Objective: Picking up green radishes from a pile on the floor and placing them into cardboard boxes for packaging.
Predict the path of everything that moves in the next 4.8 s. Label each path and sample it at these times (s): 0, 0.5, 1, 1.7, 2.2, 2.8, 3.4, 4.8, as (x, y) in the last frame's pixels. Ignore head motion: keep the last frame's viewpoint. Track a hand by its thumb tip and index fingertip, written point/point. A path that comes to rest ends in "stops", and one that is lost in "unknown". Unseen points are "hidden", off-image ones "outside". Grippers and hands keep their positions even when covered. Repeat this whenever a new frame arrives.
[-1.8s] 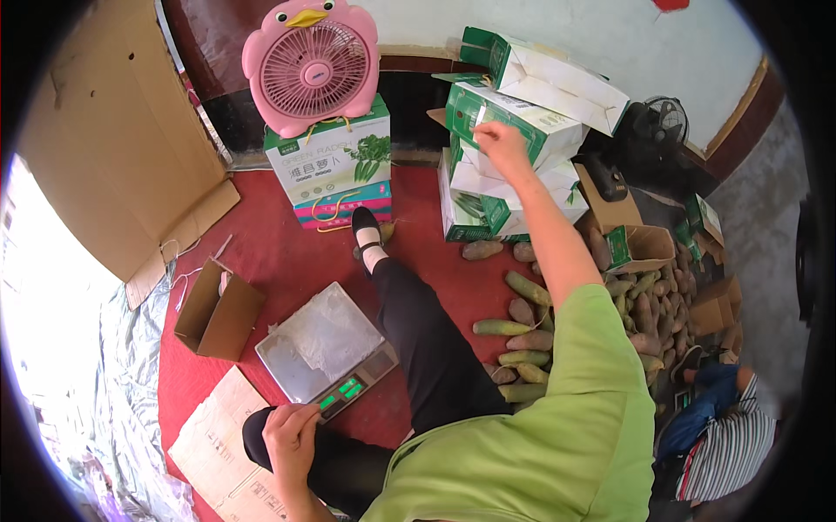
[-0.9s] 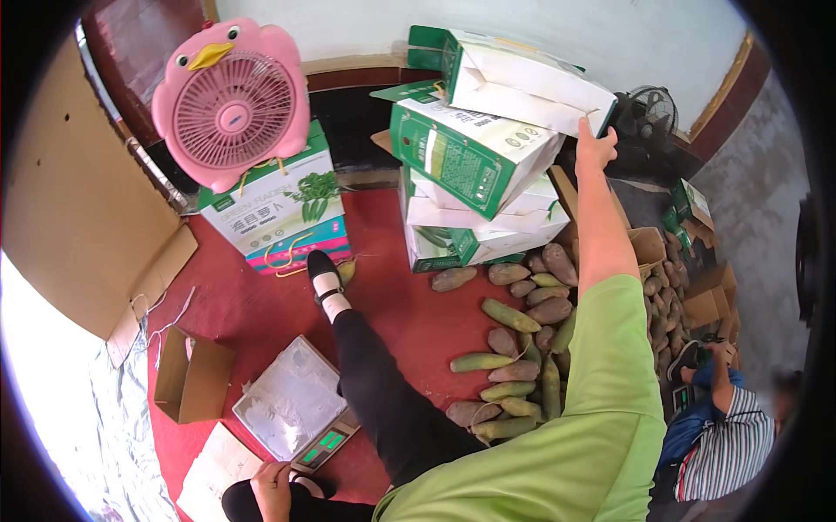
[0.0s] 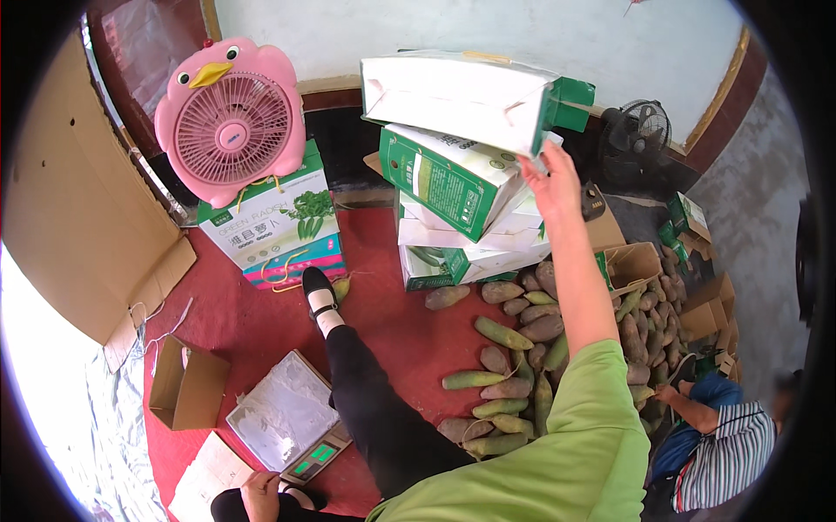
green and white radish gift box: (464, 99) (457, 99) (452, 93) (472, 65) (181, 232) (190, 431) (239, 421) (252, 426)
left hand: (277, 481)/(276, 476) (280, 481)/(278, 476) (284, 480)/(282, 476) (283, 484)/(281, 478) (146, 467)/(147, 447) (172, 477)/(175, 461) (195, 465)/(196, 457) (237, 491)/(237, 476)
right hand: (549, 141)/(545, 139) (552, 90)/(541, 123) (532, 75)/(536, 121) (591, 119)/(560, 118) (451, 247)/(406, 199) (307, 386)/(280, 343) (327, 386)/(313, 374) (426, 359)/(421, 348)

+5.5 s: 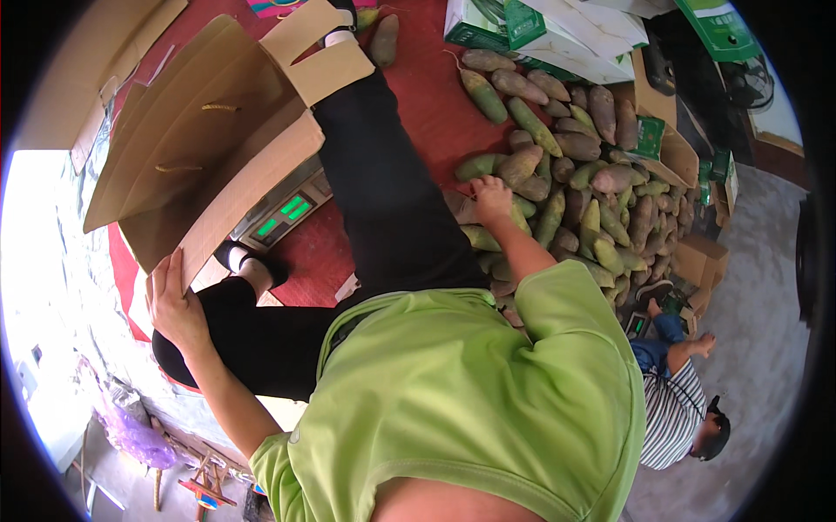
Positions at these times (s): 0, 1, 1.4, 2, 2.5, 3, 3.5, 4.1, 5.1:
green and white radish gift box: (225, 150) (204, 172) (200, 175) (198, 187) (225, 149) (211, 168) (198, 176) (195, 184) (205, 170)
long olive-green radish: (462, 206) (530, 178) outside hidden hidden (256, 165) stops
dark green radish: hidden hidden hidden hidden hidden hidden hidden (538, 108) (280, 125)
left hand: (179, 285)/(177, 248) (189, 269)/(185, 244) (193, 265)/(189, 243) (200, 265)/(196, 253) (188, 266)/(191, 235) (201, 276)/(195, 242) (204, 260)/(195, 240) (202, 264)/(195, 246) (200, 267)/(197, 243)
right hand: (477, 202)/(473, 188) (572, 147)/(566, 169) unknown

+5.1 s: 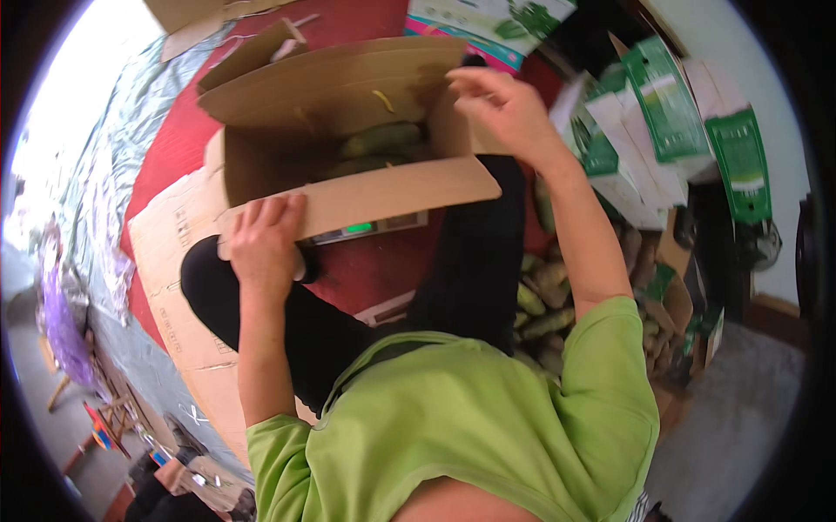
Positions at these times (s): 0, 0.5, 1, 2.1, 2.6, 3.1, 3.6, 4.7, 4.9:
green and white radish gift box: (346, 141) (360, 139) (348, 147) (336, 146) (317, 149) (319, 148) (367, 136) (355, 138) (356, 140)
reddish-brown radish: hidden (553, 266) (554, 269) (571, 113) (415, 128) (316, 155) stops
left hand: (284, 221)/(297, 198) (270, 226)/(289, 195) (286, 225)/(295, 198) (301, 221)/(303, 199) (310, 223)/(307, 201) (300, 226)/(305, 199) (276, 225)/(299, 192) (280, 230)/(296, 197) (287, 229)/(299, 196)
right hand: (459, 106)/(452, 77) (534, 271)/(538, 267) (542, 266)/(556, 279) (582, 153)/(581, 96) (378, 164)/(371, 134) (356, 116)/(343, 97) (550, 213)/(552, 206) (489, 287)/(498, 267) (498, 278)/(512, 258)

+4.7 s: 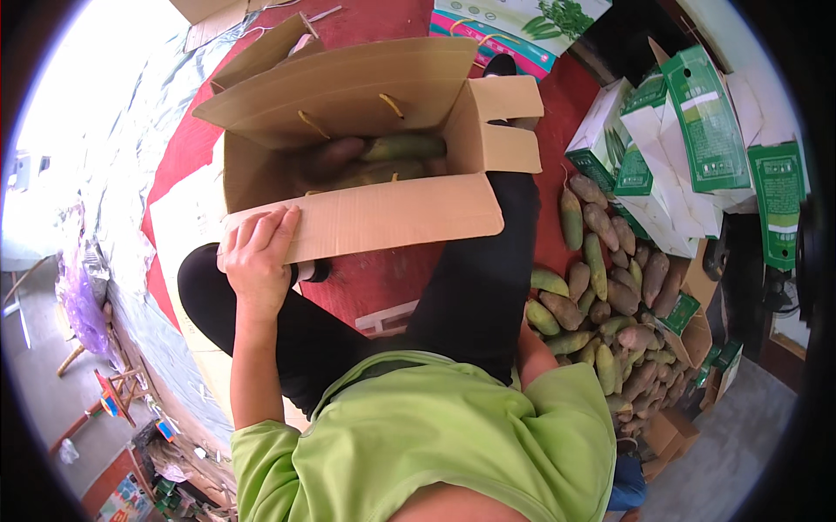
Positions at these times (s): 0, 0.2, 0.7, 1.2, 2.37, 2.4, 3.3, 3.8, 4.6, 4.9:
thick brown radish: hidden (541, 293) (645, 162) (327, 145) (330, 176) stops
tapered green radish: (549, 281) (549, 281) (549, 281) (549, 281) (544, 282) (544, 282) (559, 243) (553, 72) (393, 158) (393, 158)
left hand: (274, 241)/(291, 210) (281, 241)/(293, 210) (289, 239)/(294, 210) (291, 235)/(299, 210) (266, 241)/(290, 204) (268, 241)/(292, 204) (273, 242)/(291, 207) (281, 236)/(293, 208) (268, 235)/(289, 205) (264, 236)/(293, 200)
right hand: (505, 301)/(518, 280) (515, 293)/(532, 274) (648, 200)/(706, 132) (323, 178)/(301, 123) (541, 273)/(539, 280) (541, 272)/(538, 281) (540, 254)/(547, 246) (540, 136)/(566, 59) (562, 165)/(568, 140) (541, 280)/(551, 263)

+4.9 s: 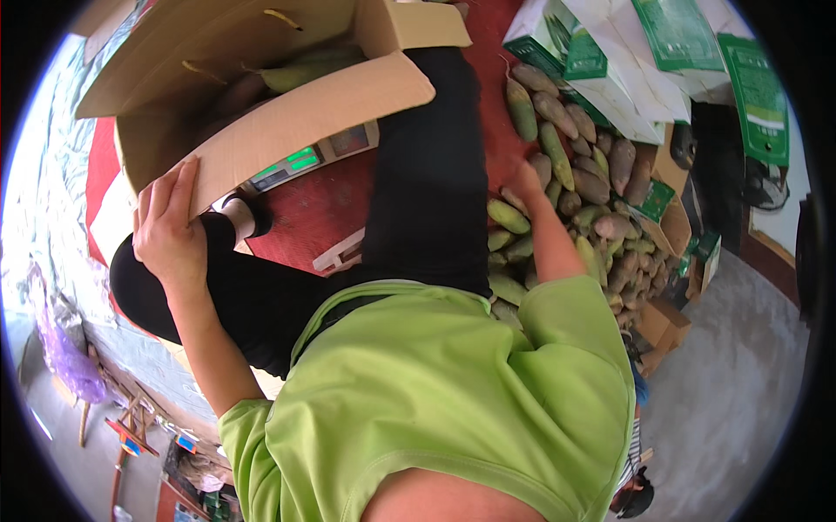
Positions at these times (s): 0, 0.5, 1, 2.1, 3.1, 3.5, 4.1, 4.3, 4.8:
plump green radish: (508, 215) (499, 219) (507, 208) (289, 22) (298, 52) stops
slender brown radish: (516, 200) (516, 200) hidden hidden (502, 207) (497, 200) (502, 201) (517, 193) (565, 52)
left hand: (174, 207)/(191, 155) (180, 213)/(188, 165) (189, 208)/(189, 166) (190, 199)/(194, 163) (170, 218)/(185, 162) (173, 214)/(186, 158) (182, 208)/(190, 166) (184, 201)/(191, 159) (193, 189)/(195, 157)
right hand: (499, 177)/(506, 158) (492, 214)/(493, 199) (505, 201)/(510, 181) (275, 16)/outside (506, 204)/(514, 195) (496, 216)/(506, 191) (500, 214)/(506, 193) (509, 201)/(527, 181) (581, 69)/(620, 46)

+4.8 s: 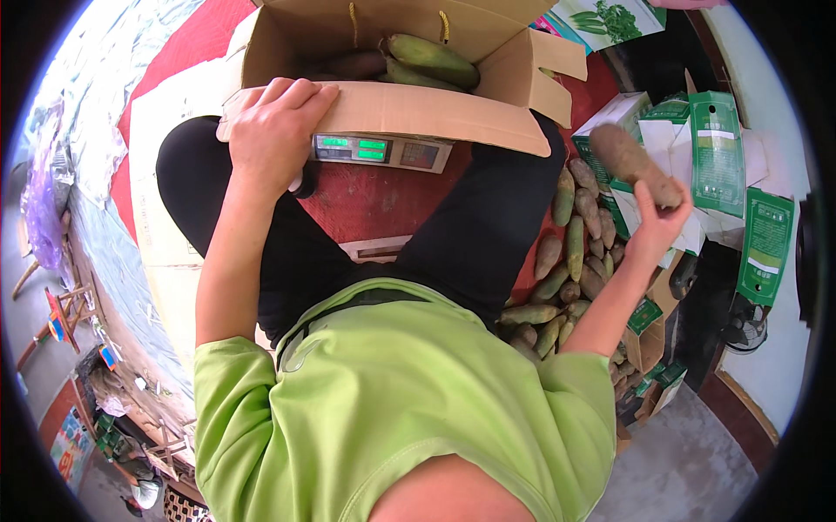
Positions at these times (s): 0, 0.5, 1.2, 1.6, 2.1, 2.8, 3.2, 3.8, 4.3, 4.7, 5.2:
slender brown radish: (635, 166) (397, 37) (368, 51) (365, 46) (357, 56) (341, 57) stops
left hand: (310, 111)/(333, 86) (315, 111)/(334, 88) (310, 112)/(332, 89) (317, 110)/(335, 91) (320, 116)/(332, 95) (314, 109)/(332, 80) (302, 103)/(313, 70) (298, 88)/(303, 60) (318, 106)/(325, 71) (313, 108)/(321, 74) (332, 134)/(323, 110)
right hand: (639, 182)/(672, 176) (448, 36)/(452, 12) (600, 147)/(604, 135) (425, 37)/(415, 14) (387, 52)/(392, 44) (535, 39)/(535, 13) (568, 214)/(574, 205) (499, 306)/(503, 296) (463, 299)/(464, 285) (465, 288)/(470, 271) (491, 273)/(505, 263)

